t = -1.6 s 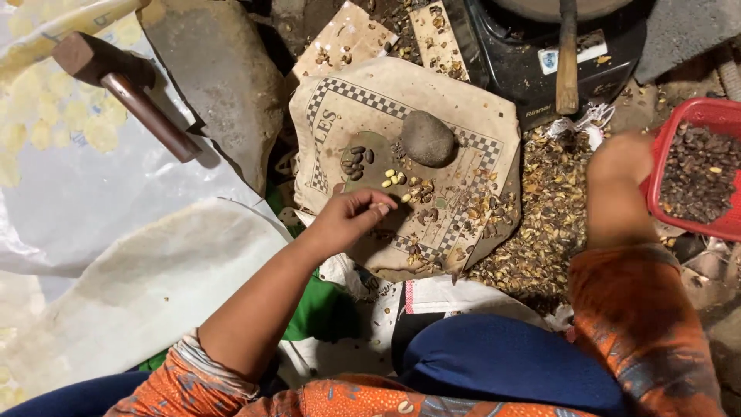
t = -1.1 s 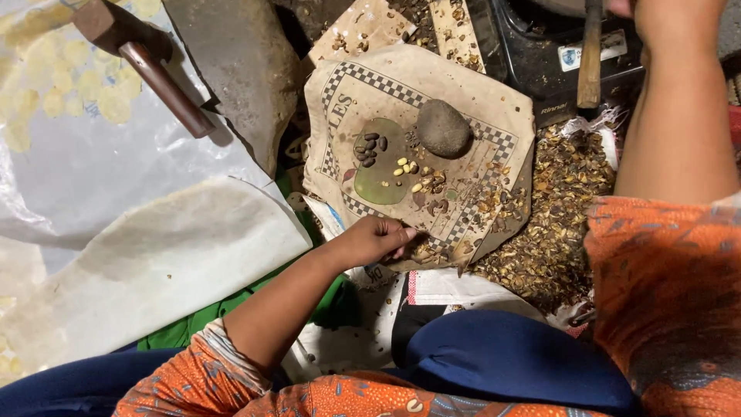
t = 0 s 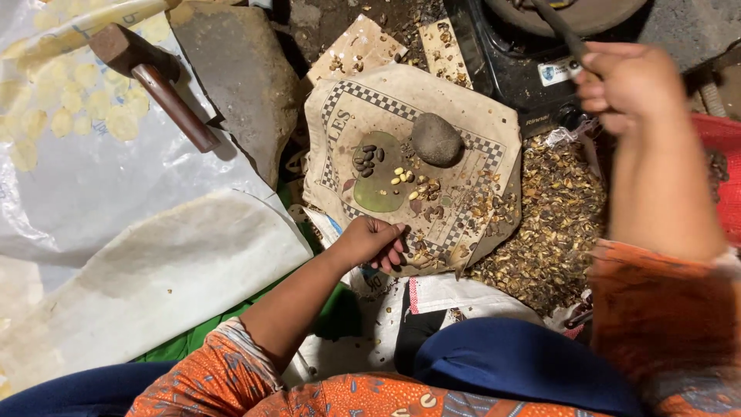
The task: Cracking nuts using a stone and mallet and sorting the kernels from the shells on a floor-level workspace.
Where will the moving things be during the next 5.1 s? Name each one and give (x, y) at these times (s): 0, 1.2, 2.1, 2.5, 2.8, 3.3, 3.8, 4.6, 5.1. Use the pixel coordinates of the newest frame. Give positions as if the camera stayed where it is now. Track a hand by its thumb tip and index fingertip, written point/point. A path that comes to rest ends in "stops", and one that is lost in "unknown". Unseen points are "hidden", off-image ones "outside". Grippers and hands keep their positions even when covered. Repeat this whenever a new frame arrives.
slotted metal spatula with wooden handle: (570, 37) (597, 67) stops
handful of pale yellow kernels: (402, 176) (402, 176) (402, 176) (402, 176) (402, 176) (402, 176) (397, 189) (386, 214) (416, 218)
left hand: (401, 228)/(397, 253) (415, 179)/(420, 173) (405, 186)/(407, 186) (405, 205)/(401, 202) (394, 213)/(393, 227) (391, 203)/(390, 198) (389, 194)/(396, 185) (386, 188)/(408, 186) (409, 195)/(423, 196)
right hand: (591, 58)/(586, 49) (431, 187)/(429, 187) (462, 183)/(457, 176) (436, 196)/(438, 192) (437, 189)/(436, 184) (409, 183)/(410, 179) (420, 192)/(417, 183) (450, 185)/(447, 176) (466, 183)/(467, 173)

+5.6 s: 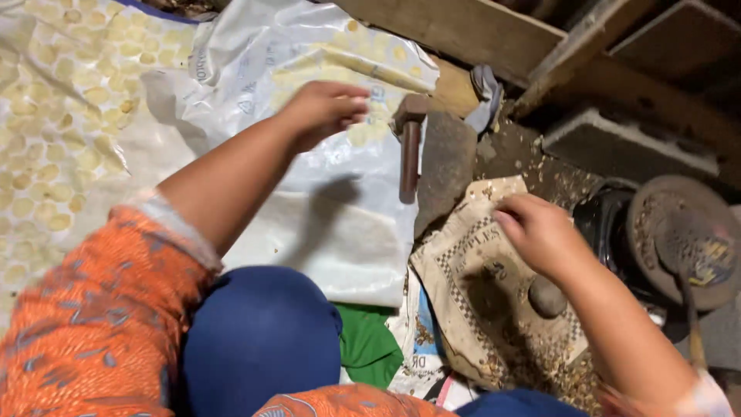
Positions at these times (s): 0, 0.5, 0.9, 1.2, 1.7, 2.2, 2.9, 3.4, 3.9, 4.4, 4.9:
mallet with square head and brown handle: (411, 137) (431, 96) (385, 121) (375, 95) (365, 125) (357, 127) (368, 99) (332, 23) (335, 84) (342, 114) (333, 106)
left hand: (360, 102)/(369, 96) (326, 119)/(330, 115) (346, 125)/(342, 119) (341, 120)/(340, 116) (328, 117)/(326, 114) (325, 114)/(320, 112) (317, 113)/(313, 105) (325, 112)/(322, 110) (310, 110)/(311, 106) (299, 103)/(299, 104) (306, 118)/(292, 106)
right hand: (500, 217)/(500, 209) (416, 103)/(441, 106) (377, 127)/(396, 133) (368, 107)/(382, 110) (359, 132)/(380, 128) (352, 139)/(370, 139) (357, 113)/(380, 106) (336, 50)/(344, 43) (331, 92)/(351, 95) (337, 127)/(361, 116) (330, 117)/(348, 113)

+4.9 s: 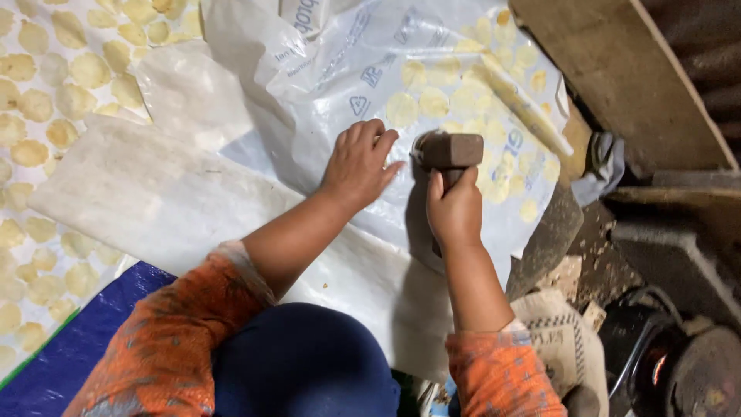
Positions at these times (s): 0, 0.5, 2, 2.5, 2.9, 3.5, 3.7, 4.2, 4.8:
mallet with square head and brown handle: (449, 168) (449, 159) (446, 142) (539, 121) (413, 152) (430, 131) (418, 137) (463, 266) (495, 247)
left hand: (404, 162)/(394, 141) (386, 154)/(393, 146) (381, 153)/(381, 139) (376, 141)/(388, 130) (357, 133)/(366, 116) (358, 132)/(369, 121) (361, 133)/(372, 120) (390, 150)/(378, 108) (390, 104)/(378, 85)
right hand: (436, 175)/(456, 177) (435, 167)/(459, 163) (440, 147)/(456, 138) (510, 129)/(520, 120) (402, 166)/(430, 159) (418, 147)/(444, 147) (415, 148)/(445, 140) (448, 265)/(466, 266) (479, 263)/(500, 259)

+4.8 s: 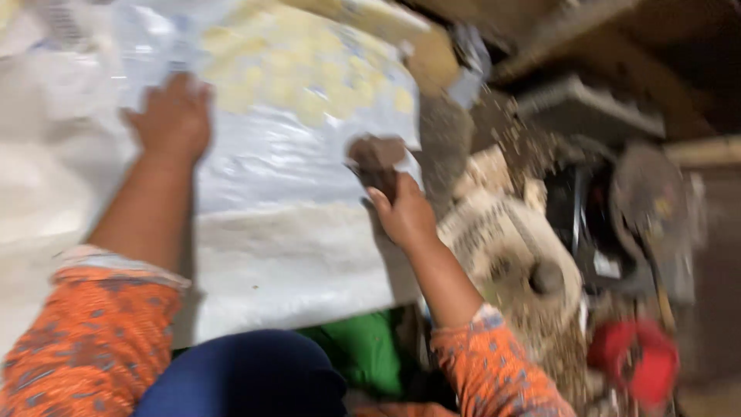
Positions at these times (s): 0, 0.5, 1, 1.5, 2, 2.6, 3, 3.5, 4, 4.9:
mallet with square head and brown handle: (380, 171) (366, 147) stops
slotted metal spatula with wooden handle: (654, 264) (654, 264) (643, 244) (672, 265) (673, 250) (668, 274) stops
left hand: (206, 89)/(189, 75) (145, 180)/(120, 132) (397, 288)/(383, 228) (344, 330)/(360, 302) (358, 342)/(367, 295) (466, 338)/(476, 301) (501, 272)/(524, 244) (508, 265)/(513, 256) (517, 275)/(518, 265) (517, 274)/(515, 259)
right hand: (376, 193)/(397, 179) (593, 255)/(609, 253) (622, 262)/(618, 257) (643, 276)/(636, 268) (617, 272)/(625, 262) (591, 258)/(591, 252) (531, 296)/(540, 288) (556, 273)/(558, 258) (554, 289)/(561, 273) (546, 283)/(550, 267)

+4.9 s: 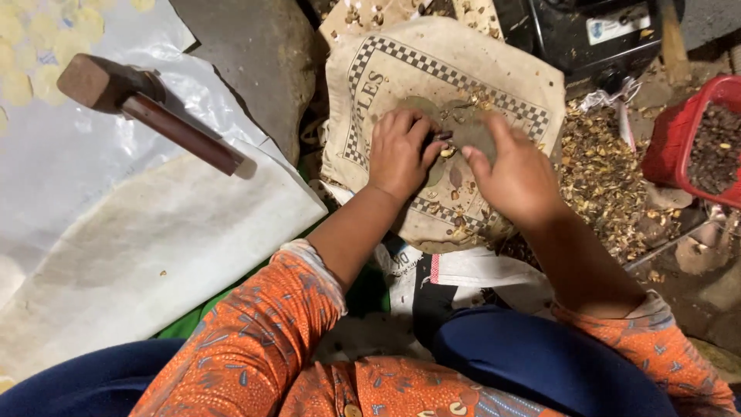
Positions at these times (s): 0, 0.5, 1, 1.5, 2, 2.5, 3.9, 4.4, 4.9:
round grey stone: (477, 141) (472, 139) (463, 159) (461, 126) (453, 127) (443, 136) (442, 136) (444, 140) (444, 127)
left hand: (444, 149)/(433, 129) (427, 145)/(432, 130) (434, 146)/(431, 136) (424, 138)/(424, 124) (425, 145)/(414, 114) (417, 137)/(420, 125) (409, 144)/(410, 130) (424, 168)/(399, 122) (435, 171)/(419, 120)
right hand: (468, 151)/(476, 120) (462, 146)/(483, 120) (454, 164)/(470, 137) (455, 143)/(472, 116) (442, 140)/(457, 108) (439, 153)/(453, 120) (442, 149)/(453, 114) (439, 151)/(454, 122) (448, 134)/(458, 101)

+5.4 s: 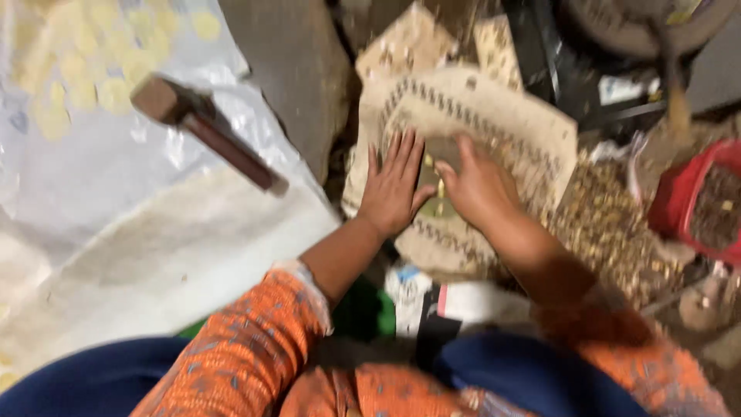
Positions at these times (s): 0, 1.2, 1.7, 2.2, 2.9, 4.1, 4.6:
round grey stone: (449, 155) (500, 176) (472, 133) (471, 140) (507, 176) (523, 176) (523, 176)
single pale yellow kernel: hidden hidden hidden hidden hidden (485, 182) (504, 184)
left hand: (434, 183)/(424, 140) (465, 94)/(468, 93) (430, 151)/(433, 114) (440, 157)/(438, 148) (439, 148)/(438, 144) (424, 235)/(428, 235) (430, 210)/(437, 211)
right hand: (444, 167)/(461, 137) (489, 187)/(511, 160) (462, 152)/(475, 122) (459, 155)/(473, 128) (486, 189)/(490, 172) (471, 196)/(468, 187) (501, 193)/(495, 180)

